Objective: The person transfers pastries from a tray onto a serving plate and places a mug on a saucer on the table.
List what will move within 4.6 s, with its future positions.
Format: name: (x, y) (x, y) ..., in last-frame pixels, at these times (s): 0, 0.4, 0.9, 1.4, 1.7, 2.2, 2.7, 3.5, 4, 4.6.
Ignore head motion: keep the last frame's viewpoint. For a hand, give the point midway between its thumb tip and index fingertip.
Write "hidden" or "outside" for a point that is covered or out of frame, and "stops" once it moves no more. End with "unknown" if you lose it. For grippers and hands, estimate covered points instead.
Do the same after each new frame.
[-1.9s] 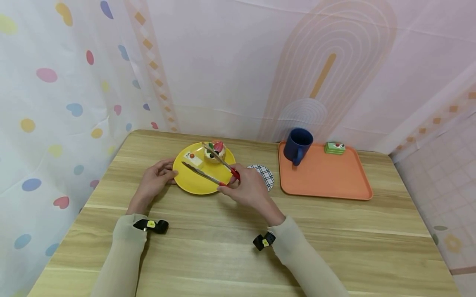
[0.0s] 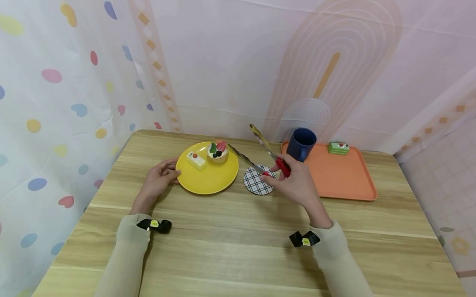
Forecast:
metal tongs with red handles: (272, 167) (281, 164) (292, 162) (301, 160) (306, 160) (314, 160) (321, 160) (330, 163) (333, 164) (341, 164)
right hand: (255, 167) (264, 165) (275, 162) (283, 159) (288, 159) (295, 160) (303, 158) (313, 160) (316, 161) (322, 162)

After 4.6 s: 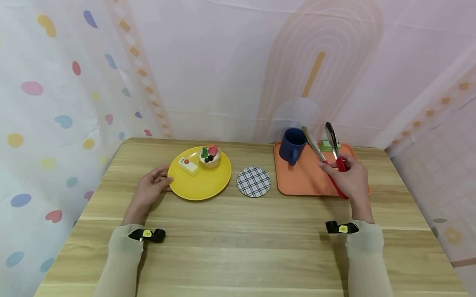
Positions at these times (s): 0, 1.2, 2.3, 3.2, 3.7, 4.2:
metal tongs with red handles: (333, 162) (344, 167) (341, 168) stops
right hand: (314, 160) (328, 166) stops

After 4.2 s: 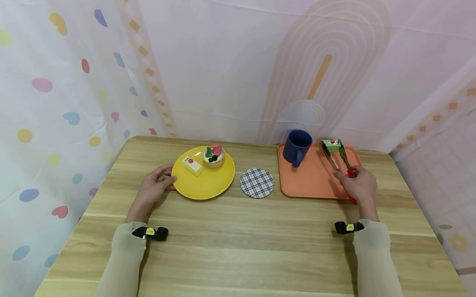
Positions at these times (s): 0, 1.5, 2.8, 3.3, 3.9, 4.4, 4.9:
metal tongs with red handles: (344, 170) (338, 163) (323, 164) (316, 165) (308, 167) (301, 170) (293, 173)
green layered cake slice: (332, 145) (322, 134) (304, 134) (297, 135) (288, 139) (280, 141) (271, 145)
right hand: (330, 169) (322, 163) (307, 164) (301, 165) (293, 169) (286, 171) (278, 175)

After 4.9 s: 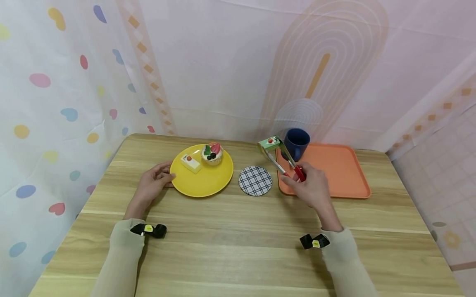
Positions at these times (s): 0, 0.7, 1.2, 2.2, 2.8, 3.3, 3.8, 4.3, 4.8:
metal tongs with red handles: (291, 171) (280, 174) (270, 177) (250, 186) (238, 190) (233, 193) (231, 193) (231, 193) (235, 193)
green layered cake slice: (269, 144) (256, 148) (245, 152) (224, 164) (212, 172) (207, 176) stops
right hand: (276, 173) (264, 177) (255, 177) (236, 187) (225, 193) (219, 195) (218, 195) (217, 194) (221, 196)

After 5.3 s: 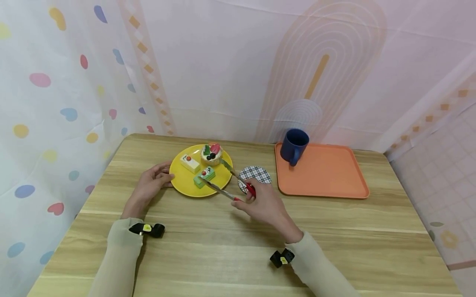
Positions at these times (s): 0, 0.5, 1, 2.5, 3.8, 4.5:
metal tongs with red handles: (242, 191) (255, 187) (265, 184) (307, 175) (343, 185) (357, 198)
right hand: (228, 194) (239, 189) (250, 185) (291, 174) (327, 183) (341, 196)

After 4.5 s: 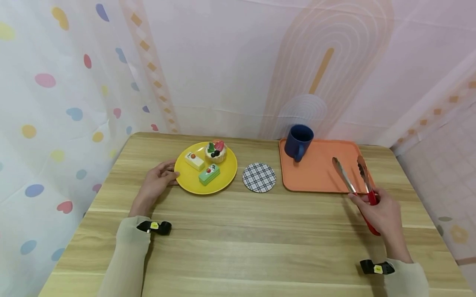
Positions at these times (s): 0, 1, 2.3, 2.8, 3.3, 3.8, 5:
metal tongs with red handles: (363, 194) (368, 207) stops
left hand: (167, 166) (168, 165) (170, 159) (194, 160) (222, 171) (236, 175) (243, 181)
right hand: (347, 192) (353, 207) (353, 194) (343, 181) (323, 170) (307, 162) (284, 154)

